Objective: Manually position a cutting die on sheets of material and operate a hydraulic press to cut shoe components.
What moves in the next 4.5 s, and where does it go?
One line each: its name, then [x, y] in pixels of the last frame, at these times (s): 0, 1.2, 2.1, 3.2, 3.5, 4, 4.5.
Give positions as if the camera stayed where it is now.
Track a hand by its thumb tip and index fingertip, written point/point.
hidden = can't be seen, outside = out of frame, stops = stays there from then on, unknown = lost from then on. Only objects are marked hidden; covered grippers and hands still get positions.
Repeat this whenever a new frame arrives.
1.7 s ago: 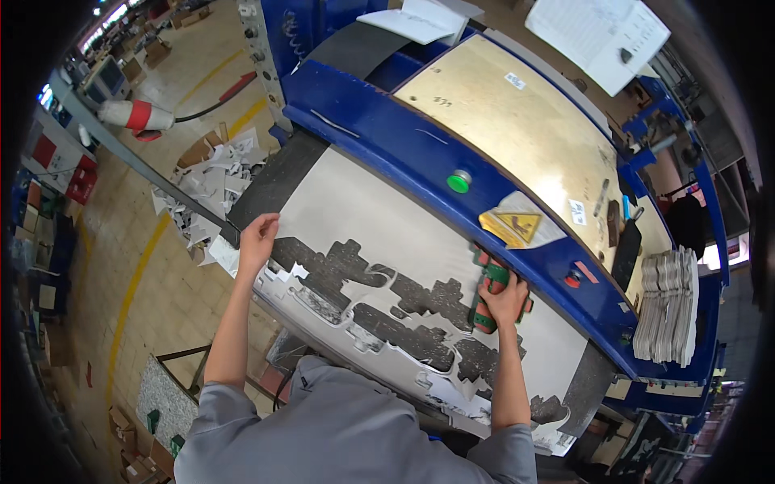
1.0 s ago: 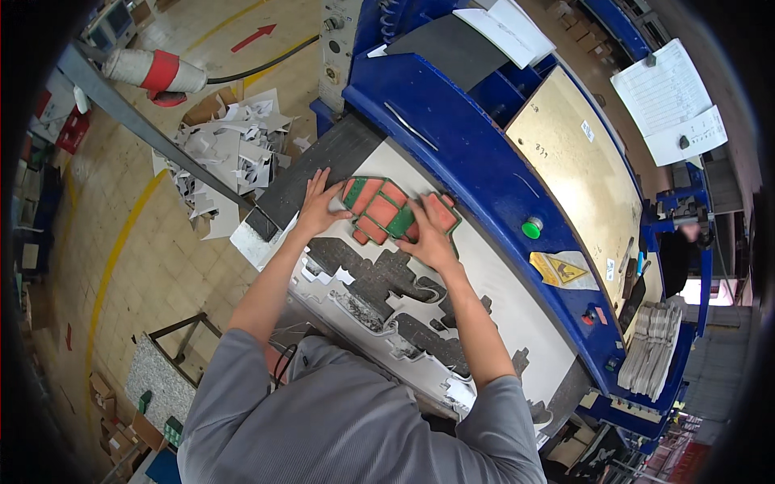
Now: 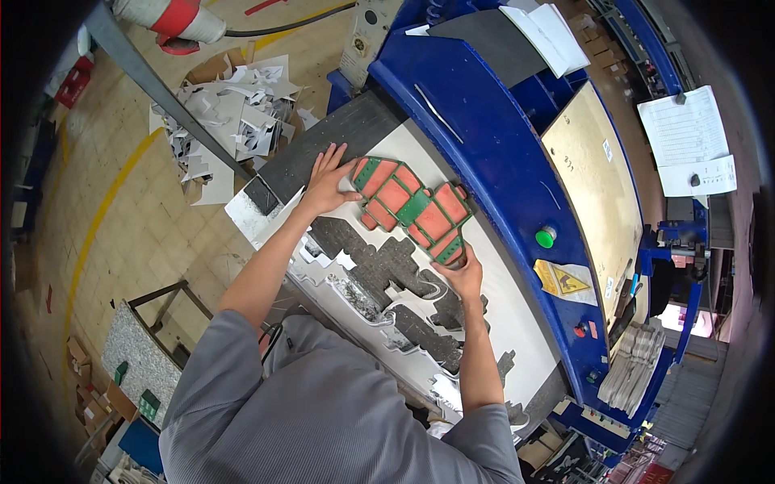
red and green cutting die: [412, 208] hidden hidden [421, 207] [430, 193] [487, 296] [512, 368]
dark sliding press table: [406, 276] [438, 247] [453, 247] [426, 292] stops
left hand: [358, 200]/[357, 160] [382, 214]/[374, 216] [395, 225]/[392, 219] [323, 209]/[369, 165] [322, 209]/[365, 164] [357, 203]/[346, 171] [371, 196]/[365, 184]
right hand: [434, 265]/[456, 242] [515, 240]/[500, 254] [427, 293]/[449, 292] [346, 215]/[382, 173] [376, 234]/[408, 178] [477, 313]/[527, 319] [479, 376]/[526, 346]

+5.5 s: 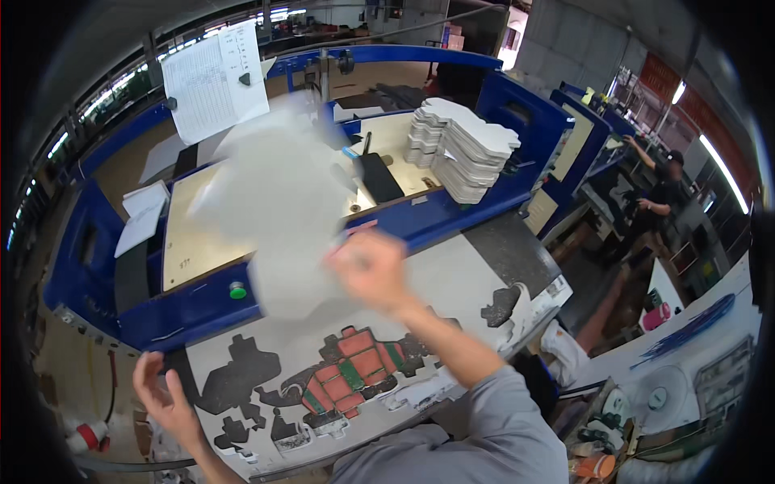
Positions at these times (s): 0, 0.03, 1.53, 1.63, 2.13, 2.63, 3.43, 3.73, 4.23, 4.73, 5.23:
red and green cutting die: [350, 373] [350, 373] [348, 379] [348, 377] [317, 355] [289, 351] [295, 363] [292, 363] [281, 367] [268, 366] [263, 361]
large gray sheet with cutouts: [357, 333] [357, 333] [316, 356] [312, 351] [324, 372] [317, 376] stops
pale cut shoe component: [279, 206] [333, 173] [480, 126] stops
left hand: [176, 369]/[156, 354] [187, 365]/[173, 352] [298, 360]/[289, 372] [300, 362]/[292, 374] [310, 398]/[306, 411] [305, 404]/[280, 396] [290, 396]/[267, 366] stops
right hand: [325, 271]/[339, 274] [371, 224]/[382, 233] [378, 388]/[331, 373] [382, 383]/[335, 370] [348, 365]/[312, 345] [303, 346]/[320, 335] [357, 349]/[346, 314] stops

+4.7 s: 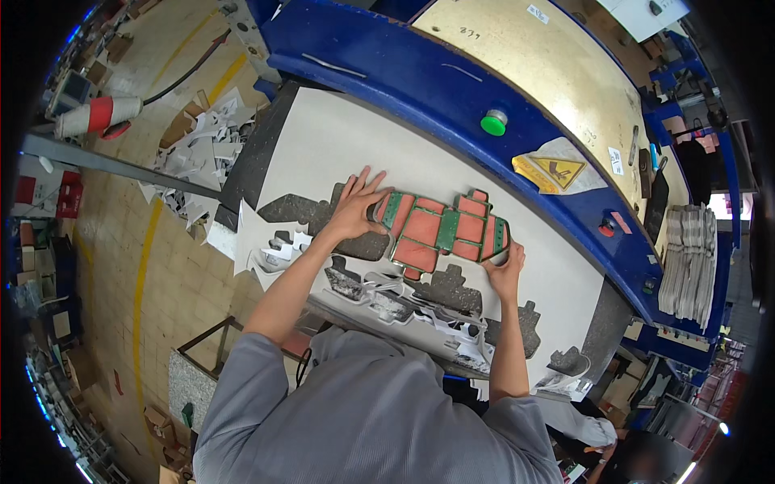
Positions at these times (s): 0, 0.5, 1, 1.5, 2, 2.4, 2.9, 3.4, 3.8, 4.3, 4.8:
red and green cutting die: [446, 230] [462, 231] [496, 201] [496, 201] [496, 201] [496, 201] [496, 201] [496, 201] [459, 227] [507, 274] [576, 308]
pale cut shoe component: hidden hidden hidden hidden hidden hidden hidden hidden hidden [434, 237] [452, 237]
dark sliding press table: [434, 266] [434, 266] [434, 266] [477, 230] [488, 233] [491, 231] [472, 239] [467, 264] stops
left hand: [383, 237]/[394, 190] [382, 231]/[391, 186] [371, 204]/[369, 178] [396, 248]/[391, 233] [417, 212]/[407, 208] [418, 204]/[410, 199] [415, 211]/[406, 205] [372, 227]/[369, 233] [386, 184]/[388, 153] [378, 185]/[372, 161] [392, 187]/[389, 193]
right hand: [479, 263]/[504, 235] [477, 260]/[503, 231] [502, 252]/[515, 238] [488, 122]/[492, 140] [479, 264]/[490, 255] [481, 255]/[495, 247] [479, 264]/[492, 258] [453, 296]/[461, 305] [380, 235]/[404, 194] [486, 289]/[529, 248] [587, 312]/[600, 312]

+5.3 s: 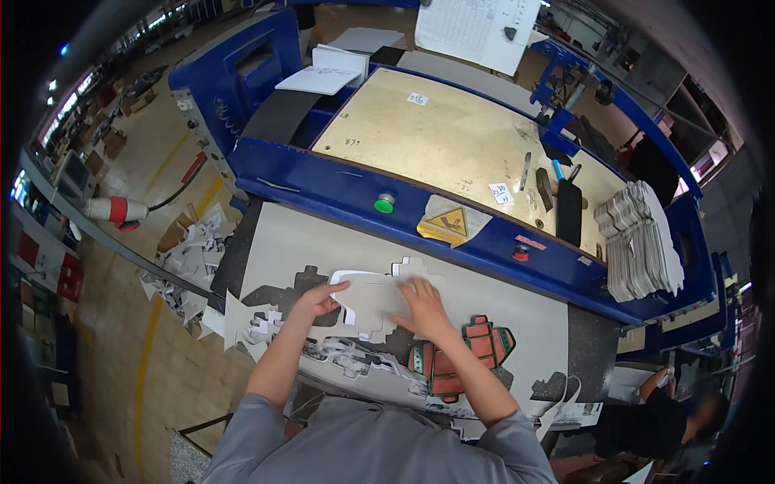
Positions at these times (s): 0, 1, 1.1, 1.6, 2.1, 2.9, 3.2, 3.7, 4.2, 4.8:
red and green cutting die: [460, 357] [460, 357] [460, 357] [460, 357] [460, 357] [483, 307] [481, 313] [477, 311] [472, 316] [472, 320]
pale cut shoe component: [385, 298] [493, 317] [481, 321] [614, 273] [667, 235] stops
left hand: [346, 283]/[347, 282] [431, 317]/[430, 307] [425, 320]/[423, 311] [440, 295]/[446, 288] [424, 342]/[415, 329] [391, 326]/[395, 311] [427, 349]/[417, 312] [426, 333]/[423, 300] [422, 339]/[420, 306] [425, 344]/[423, 312]
right hand: [392, 321]/[400, 288] [552, 352]/[544, 324] [558, 354]/[559, 328] [636, 329]/[628, 324] [635, 321]/[629, 337] [483, 329]/[491, 287] [487, 326]/[497, 323] [503, 334]/[520, 306] [498, 340]/[517, 313] [500, 345]/[517, 316]

